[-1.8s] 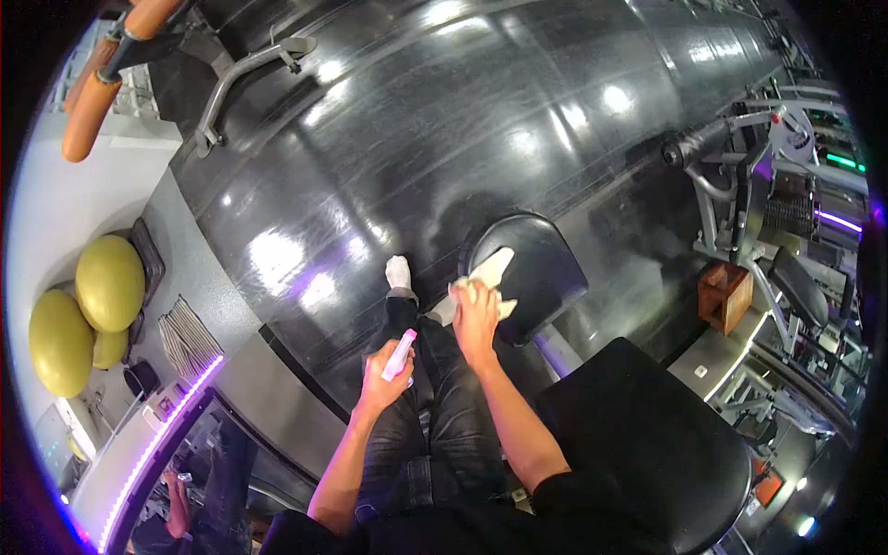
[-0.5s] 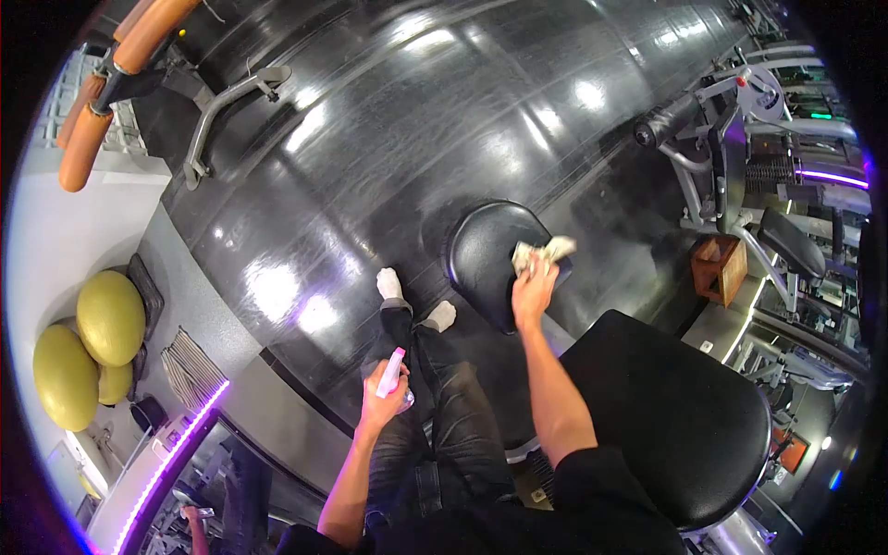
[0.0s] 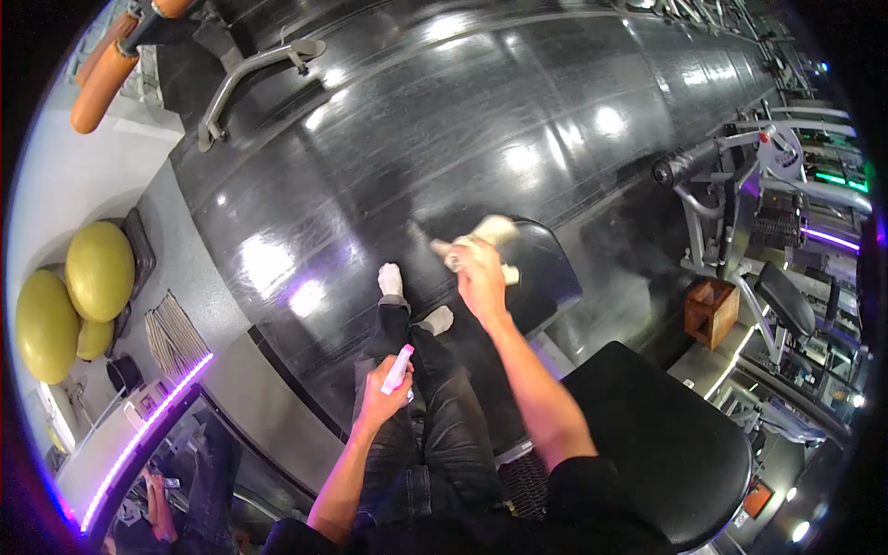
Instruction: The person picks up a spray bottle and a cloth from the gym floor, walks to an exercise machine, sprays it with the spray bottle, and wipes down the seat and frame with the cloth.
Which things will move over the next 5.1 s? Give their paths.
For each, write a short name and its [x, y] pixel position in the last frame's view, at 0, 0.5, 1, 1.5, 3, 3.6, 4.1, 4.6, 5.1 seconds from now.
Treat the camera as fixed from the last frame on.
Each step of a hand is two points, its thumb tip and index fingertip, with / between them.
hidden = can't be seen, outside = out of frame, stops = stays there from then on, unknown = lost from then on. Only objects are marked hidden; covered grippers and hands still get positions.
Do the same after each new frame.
spray bottle with pink nozzle: [398, 372] [382, 372] [411, 393] [539, 539] outside outside outside outside [582, 505]
beige cleaning cloth: [486, 244] [503, 211] [502, 309] [676, 544] outside hidden outside outside [614, 530]
left hand: [409, 376]/[408, 369] [392, 376]/[391, 367] [427, 398]/[428, 391] [568, 530]/[575, 524] outside outside outside outside [589, 506]/[583, 502]
right hand: [465, 266]/[457, 254] [507, 223]/[505, 207] [494, 311]/[503, 306] [660, 553]/[698, 538] outside unknown

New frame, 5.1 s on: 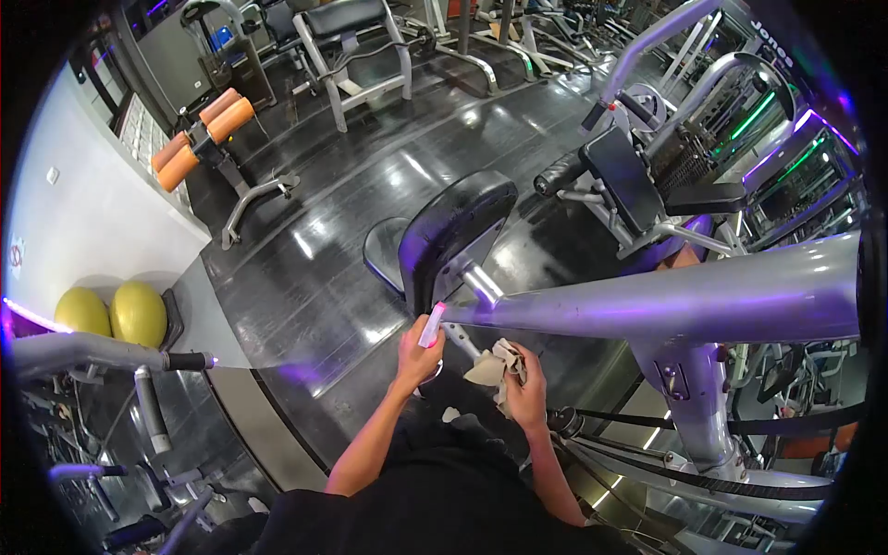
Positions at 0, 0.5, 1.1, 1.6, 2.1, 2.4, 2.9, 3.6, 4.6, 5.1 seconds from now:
spray bottle with pink nozzle: [433, 329] [418, 335] [398, 337] [379, 317] [380, 335] [380, 341] [381, 344] [388, 348] [362, 360] [362, 360]
beige cleaning cloth: [499, 368] [489, 266] [525, 203] [521, 239] [470, 287] [517, 222] [511, 244] [491, 253] [457, 306] [464, 305]
left hand: [442, 331]/[437, 330] [430, 335]/[426, 329] [414, 338]/[412, 335] [396, 322]/[396, 315] [397, 341]/[399, 334] [398, 347]/[399, 342] [398, 349]/[399, 344] [405, 354]/[405, 350] [381, 361]/[380, 357] [380, 362]/[380, 357]
right hand: [510, 369]/[514, 344] [494, 264]/[511, 248] [523, 207]/[542, 196] [527, 246]/[542, 240] [471, 290]/[483, 277] [512, 224]/[523, 222] [511, 251]/[530, 249] [482, 276]/[488, 251] [483, 303]/[476, 297] [491, 311]/[482, 298]

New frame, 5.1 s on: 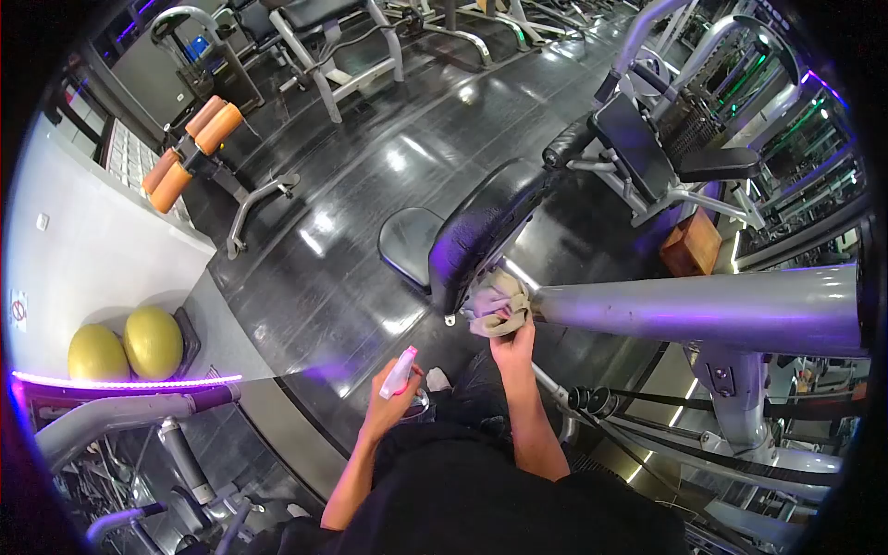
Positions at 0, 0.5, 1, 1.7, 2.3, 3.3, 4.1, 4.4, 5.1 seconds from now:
spray bottle with pink nozzle: [400, 376] [406, 374] [415, 383] [416, 380] [406, 376] [416, 362] [418, 352] [406, 360] [418, 363]
beige cleaning cloth: [498, 302] [519, 261] [478, 293] [453, 335] [475, 306] [515, 251] [537, 219] [553, 172] [545, 190]
left hand: [419, 376]/[418, 370] [423, 377]/[423, 371] [431, 387]/[432, 382] [433, 382]/[432, 375] [424, 379]/[422, 373] [434, 369]/[433, 363] [436, 362]/[436, 354] [424, 367]/[423, 360] [435, 365]/[435, 358]
right hand: [526, 306]/[516, 294] [505, 272]/[515, 246] [471, 305]/[480, 284] [455, 315]/[458, 303] [481, 291]/[480, 286] [512, 242]/[512, 244] [518, 244]/[531, 222] [544, 212]/[556, 195] [523, 235]/[536, 214]

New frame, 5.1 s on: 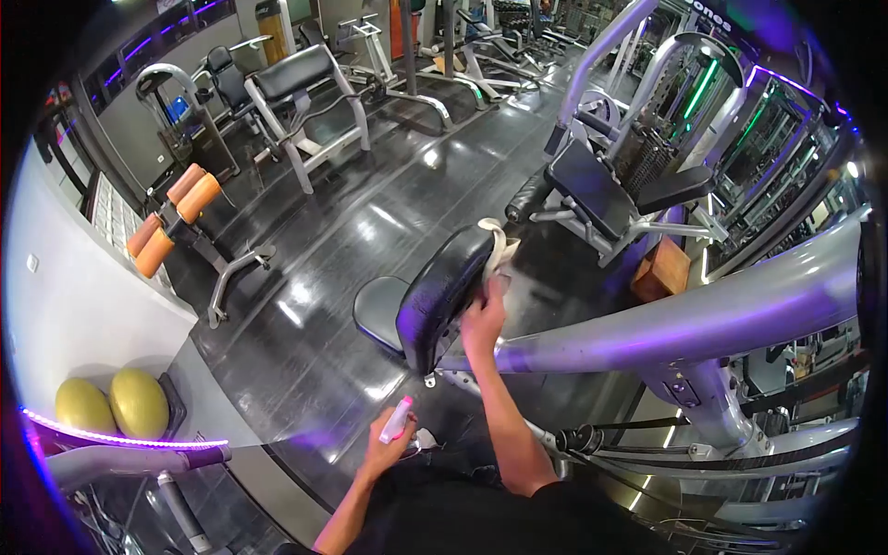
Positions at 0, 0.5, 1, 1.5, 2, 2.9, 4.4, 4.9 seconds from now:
spray bottle with pink nozzle: [397, 420] [415, 419] [427, 420] [406, 436] [417, 429] [400, 431] [413, 425] [414, 422]
beige cleaning cloth: [497, 251] [501, 268] [478, 325] [470, 321] [611, 351] [514, 341] [528, 324] [559, 302]
left hand: [413, 421]/[412, 415] [430, 422]/[430, 416] [444, 423]/[444, 416] [421, 439]/[420, 433] [433, 431]/[432, 425] [415, 432]/[414, 426] [428, 430]/[428, 424] [429, 426]/[429, 418]
right hand: [481, 295]/[491, 274] [478, 305]/[485, 283] [489, 320]/[496, 308] [466, 329]/[474, 311] [571, 392]/[579, 373] [484, 353]/[487, 333] [499, 351]/[500, 348] [513, 327]/[516, 319]

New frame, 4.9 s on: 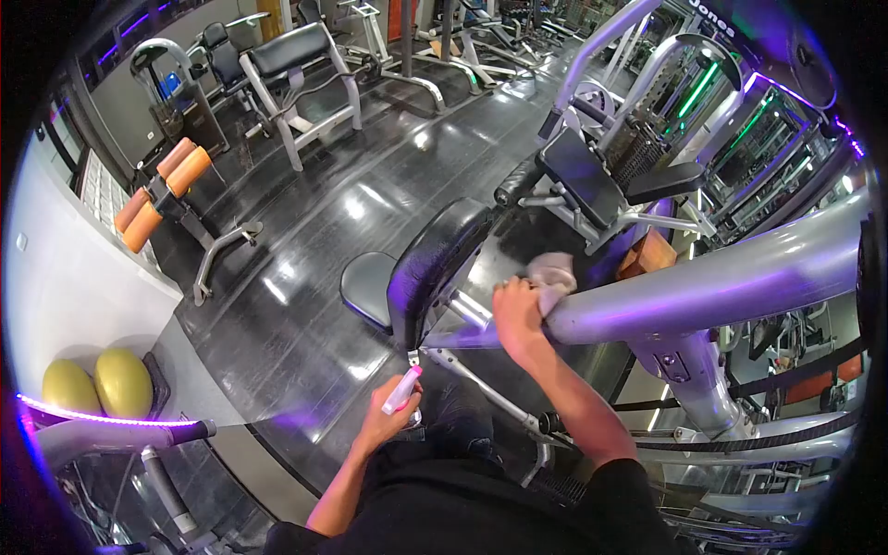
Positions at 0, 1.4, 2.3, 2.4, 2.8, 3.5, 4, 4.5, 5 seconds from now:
spray bottle with pink nozzle: [402, 393] [402, 402] [409, 391] [408, 394] [402, 411] [398, 417] [409, 430] [409, 450] [407, 459]
beige cleaning cloth: [549, 277] [508, 302] [619, 257] [621, 265] [513, 300] [502, 270] [449, 304] [470, 268] [437, 330]
left hand: [418, 397]/[418, 390] [417, 408]/[415, 401] [425, 395]/[424, 390] [424, 398]/[423, 393] [417, 414]/[415, 408] [413, 417]/[412, 411] [429, 428]/[426, 423] [425, 445]/[422, 440] [422, 452]/[418, 447]
right hand: [503, 300]/[506, 293] [479, 318]/[483, 315] [623, 280]/[627, 263] [571, 304]/[578, 292] [487, 321]/[487, 323] [529, 257]/[528, 240] [454, 310]/[458, 290] [454, 277]/[469, 258] [439, 329]/[438, 315]

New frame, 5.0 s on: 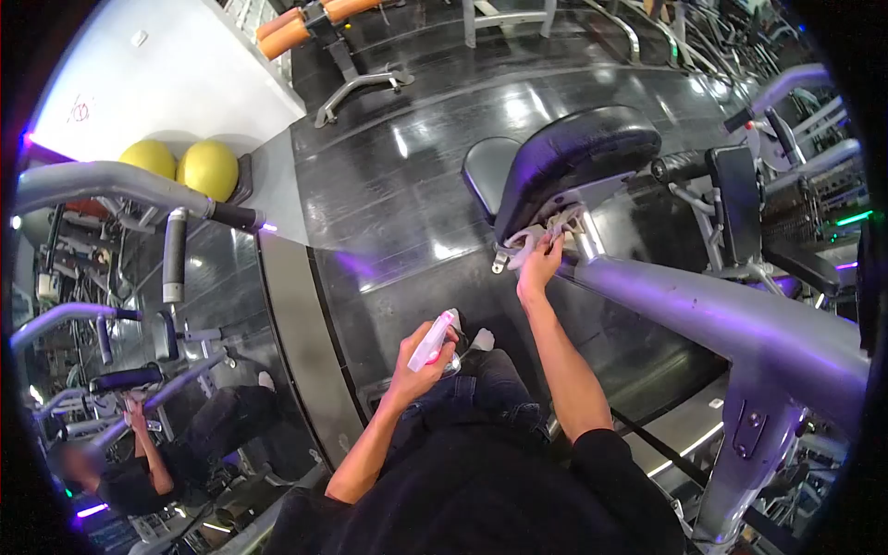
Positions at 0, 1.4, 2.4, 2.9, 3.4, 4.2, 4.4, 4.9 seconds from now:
spray bottle with pink nozzle: [433, 343] [469, 331] [560, 398] [454, 325] [359, 211] [438, 42] [455, 30] outside
beige cleaning cloth: [541, 237] [774, 466] [701, 414] [522, 312] [435, 206] [503, 97] [513, 88] [528, 38]
left hand: [452, 345]/[452, 337] [488, 343]/[493, 335] [572, 418]/[584, 410] [481, 342]/[489, 329] [387, 214]/[386, 205] [451, 49]/[453, 48] [466, 38]/[469, 36] [511, 6]/[517, 3]
right hand: [544, 236]/[551, 224] [740, 455]/[747, 430] [671, 456]/[693, 429] [538, 318]/[552, 289] [475, 184]/[437, 175] [530, 100]/[511, 85] [534, 88]/[519, 87] [535, 41]/[516, 41]

